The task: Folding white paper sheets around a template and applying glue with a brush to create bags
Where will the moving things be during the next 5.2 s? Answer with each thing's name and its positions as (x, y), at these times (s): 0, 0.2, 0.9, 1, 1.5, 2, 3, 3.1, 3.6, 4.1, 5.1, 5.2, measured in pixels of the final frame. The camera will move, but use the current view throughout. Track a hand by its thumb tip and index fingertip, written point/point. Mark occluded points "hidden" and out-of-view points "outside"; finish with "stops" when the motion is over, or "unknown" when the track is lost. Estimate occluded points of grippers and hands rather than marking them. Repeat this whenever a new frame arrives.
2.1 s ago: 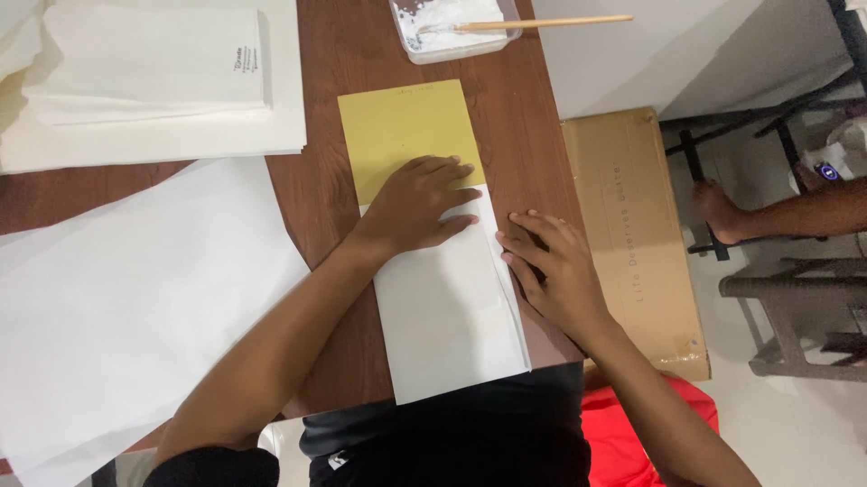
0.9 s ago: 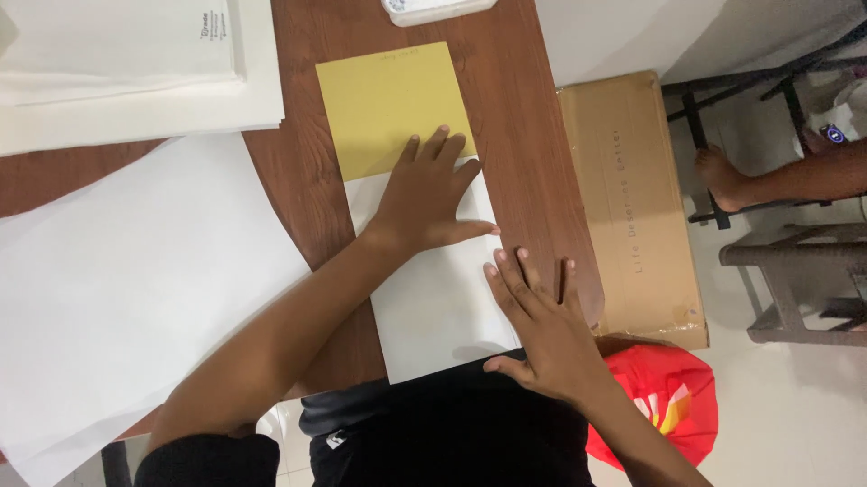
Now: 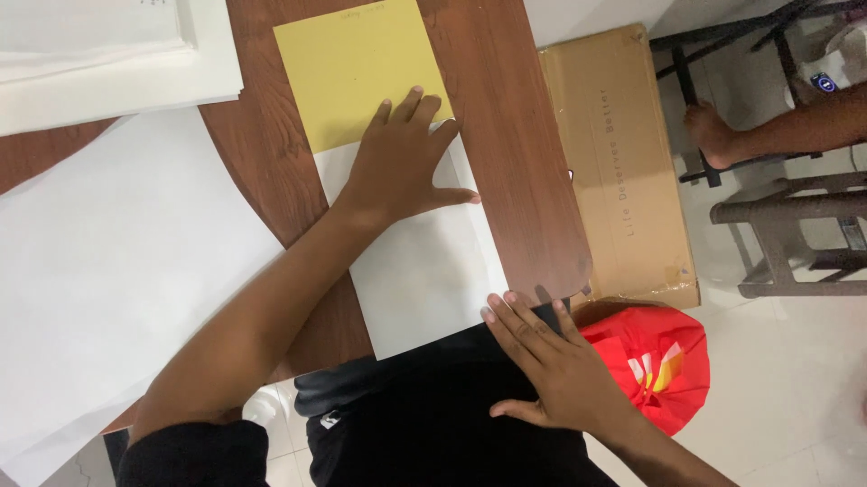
folded white paper sheet: (413, 239) (416, 238) (419, 238) (418, 238) (418, 241) (424, 253) (418, 256) (418, 265) (412, 268) (420, 252) (410, 236) (409, 235)
yellow card template: (359, 70) (359, 70) (359, 70) (359, 70) (359, 70) (359, 70) (359, 70) (359, 70) (376, 75) (382, 83) (366, 80) (362, 77)
left hand: (476, 202)/(448, 131) (471, 209)/(447, 133) (472, 212)/(453, 128) (472, 211)/(452, 129) (470, 179)/(438, 144) (440, 344)/(429, 259) (411, 338)/(408, 318) (409, 337)/(405, 327) (413, 350)/(409, 350) (400, 348)/(416, 302) (392, 317)/(422, 263) (401, 313)/(428, 267)
right hand: (483, 412)/(488, 317) (511, 407)/(503, 331) (488, 310)/(482, 258) (488, 327)/(484, 268) (519, 370)/(513, 340) (526, 350)/(520, 330) (518, 339)/(514, 325) (516, 339)/(514, 326) (474, 330)/(475, 294) (483, 331)/(460, 286) (491, 319)/(450, 264) (493, 317)/(449, 263)

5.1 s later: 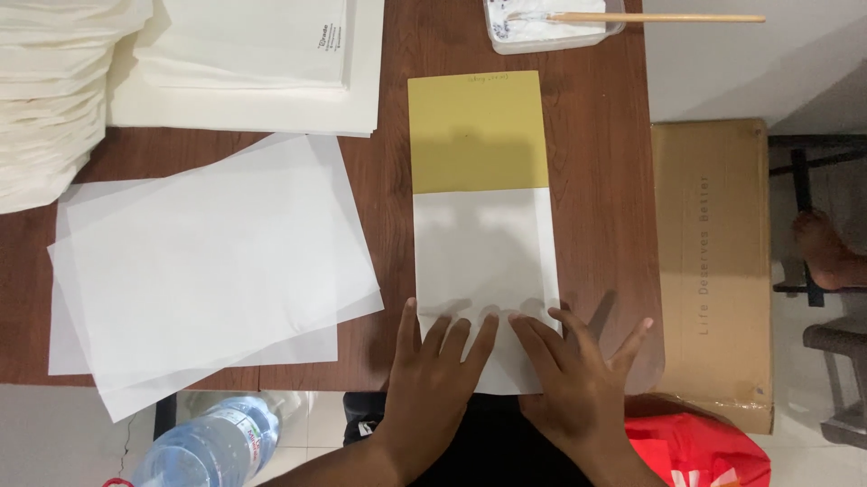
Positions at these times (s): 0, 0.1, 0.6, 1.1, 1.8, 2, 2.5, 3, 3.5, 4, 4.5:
folded white paper sheet: (486, 284) (485, 282) (489, 281) (483, 277) (474, 287) (477, 289) (477, 303) (477, 299) (478, 301) (476, 306) (471, 308)
yellow card template: (477, 131) (474, 128) (488, 127) (489, 140) (480, 141) (482, 140) (478, 161) (471, 160) stops
left hand: (451, 354)/(493, 313) (458, 352)/(497, 317) (470, 337)/(504, 313) (466, 343)/(494, 285) (470, 340)/(467, 323) (479, 347)/(462, 325) (497, 343)/(463, 331) (467, 349)/(459, 331) (467, 347)/(462, 334) (468, 357)/(457, 334) (456, 350)/(458, 340)
right hand: (541, 382)/(516, 318) (543, 380)/(515, 318) (544, 366)/(513, 317) (521, 354)/(514, 310) (543, 367)/(521, 330) (521, 354)/(518, 330) (507, 338)/(509, 332) (503, 326)/(508, 332) (503, 323)/(508, 330) (486, 347)/(506, 350) (483, 342)/(497, 360)

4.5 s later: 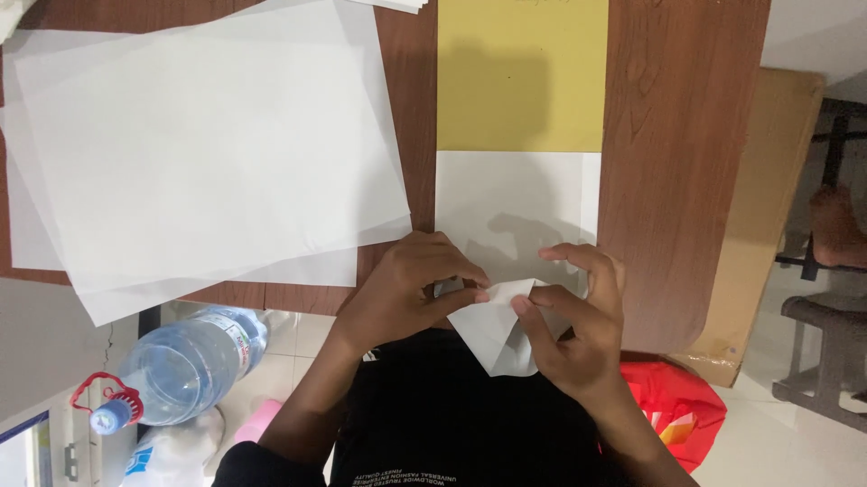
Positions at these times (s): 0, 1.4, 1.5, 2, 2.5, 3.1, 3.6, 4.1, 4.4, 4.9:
folded white paper sheet: (515, 252) (521, 254) (522, 256) (524, 270) (512, 281) (512, 267) (516, 243) (521, 244) stops
yellow card template: (522, 68) (508, 73) (513, 77) (522, 111) (523, 142) (542, 122) (573, 53) (579, 43) (586, 42) (581, 49)
left hand: (487, 294)/(492, 284) (505, 316)/(499, 303) (506, 316)/(504, 303) (511, 313)/(505, 310) (498, 288)/(486, 292) (509, 268)/(488, 262) (503, 249)/(486, 252) (505, 243)/(489, 249) (519, 228)/(512, 229) (505, 236)/(511, 225)
right hand: (520, 290)/(530, 310) (566, 303)/(551, 289) (545, 309)/(542, 286) (540, 282)/(532, 283) (548, 309)/(550, 305) (537, 278)/(544, 276) (546, 257)/(546, 264) (545, 244)/(549, 254) (540, 233)/(546, 240) (542, 228)/(548, 237)

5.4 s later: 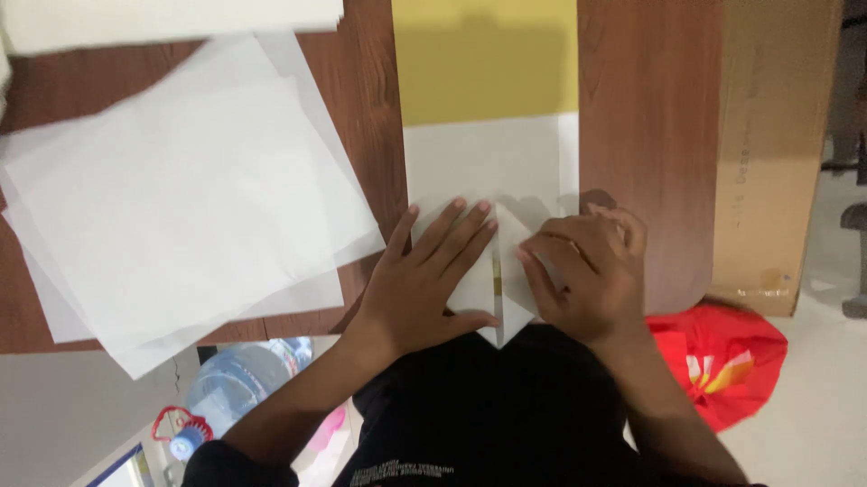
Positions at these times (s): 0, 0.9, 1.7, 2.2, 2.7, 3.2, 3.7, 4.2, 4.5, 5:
folded white paper sheet: (496, 222) (487, 202) (484, 195) (480, 194) (477, 189) (477, 197) (479, 201) (481, 201) stops
yellow card template: (488, 41) (472, 42) (461, 2) (458, 6) (453, 12) stops
left hand: (502, 326)/(495, 224) (507, 344)/(476, 194) (479, 302)/(471, 179) (483, 301)/(474, 162) (483, 304)/(474, 160) (460, 282)/(457, 165) (455, 257)/(497, 187) (450, 230)/(490, 184) (452, 230)/(484, 177) (451, 235)/(474, 176)
right hand: (525, 245)/(525, 239) (493, 342)/(502, 205) (482, 267)/(487, 192) (485, 259)/(484, 185) (484, 310)/(473, 200) (491, 317)/(486, 185) (519, 257)/(513, 187) (550, 276)/(550, 209) (558, 276)/(550, 238) outside

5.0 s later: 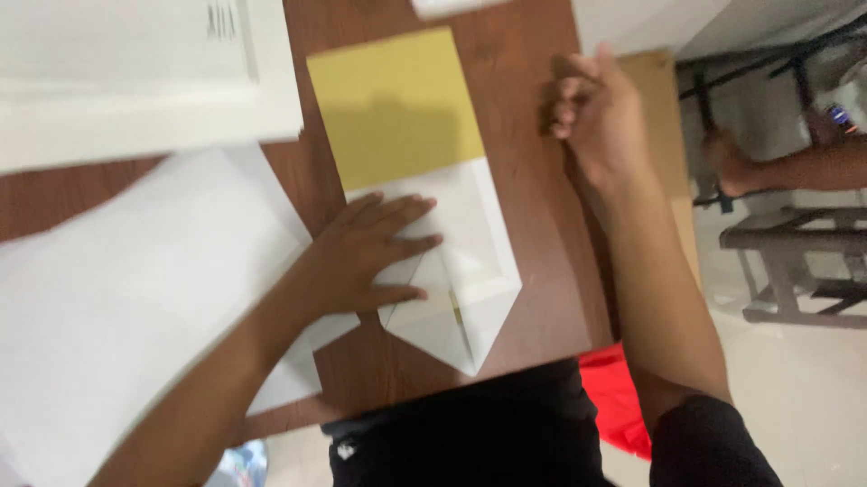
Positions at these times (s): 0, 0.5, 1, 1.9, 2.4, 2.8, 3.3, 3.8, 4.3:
wooden glue brush: hidden outside outside outside outside (617, 259) (582, 276) (550, 347) (576, 343)
left hand: (423, 294)/(436, 241) (424, 296)/(437, 243) (421, 294)/(434, 241) (422, 297)/(434, 244) (423, 323)/(432, 247) (413, 321)/(430, 243) (417, 327)/(431, 244) stops
right hand: (606, 49)/(572, 64) outside outside outside outside (683, 249)/(648, 254) (601, 270)/(584, 273) (573, 362)/(559, 349) (592, 347)/(565, 336)

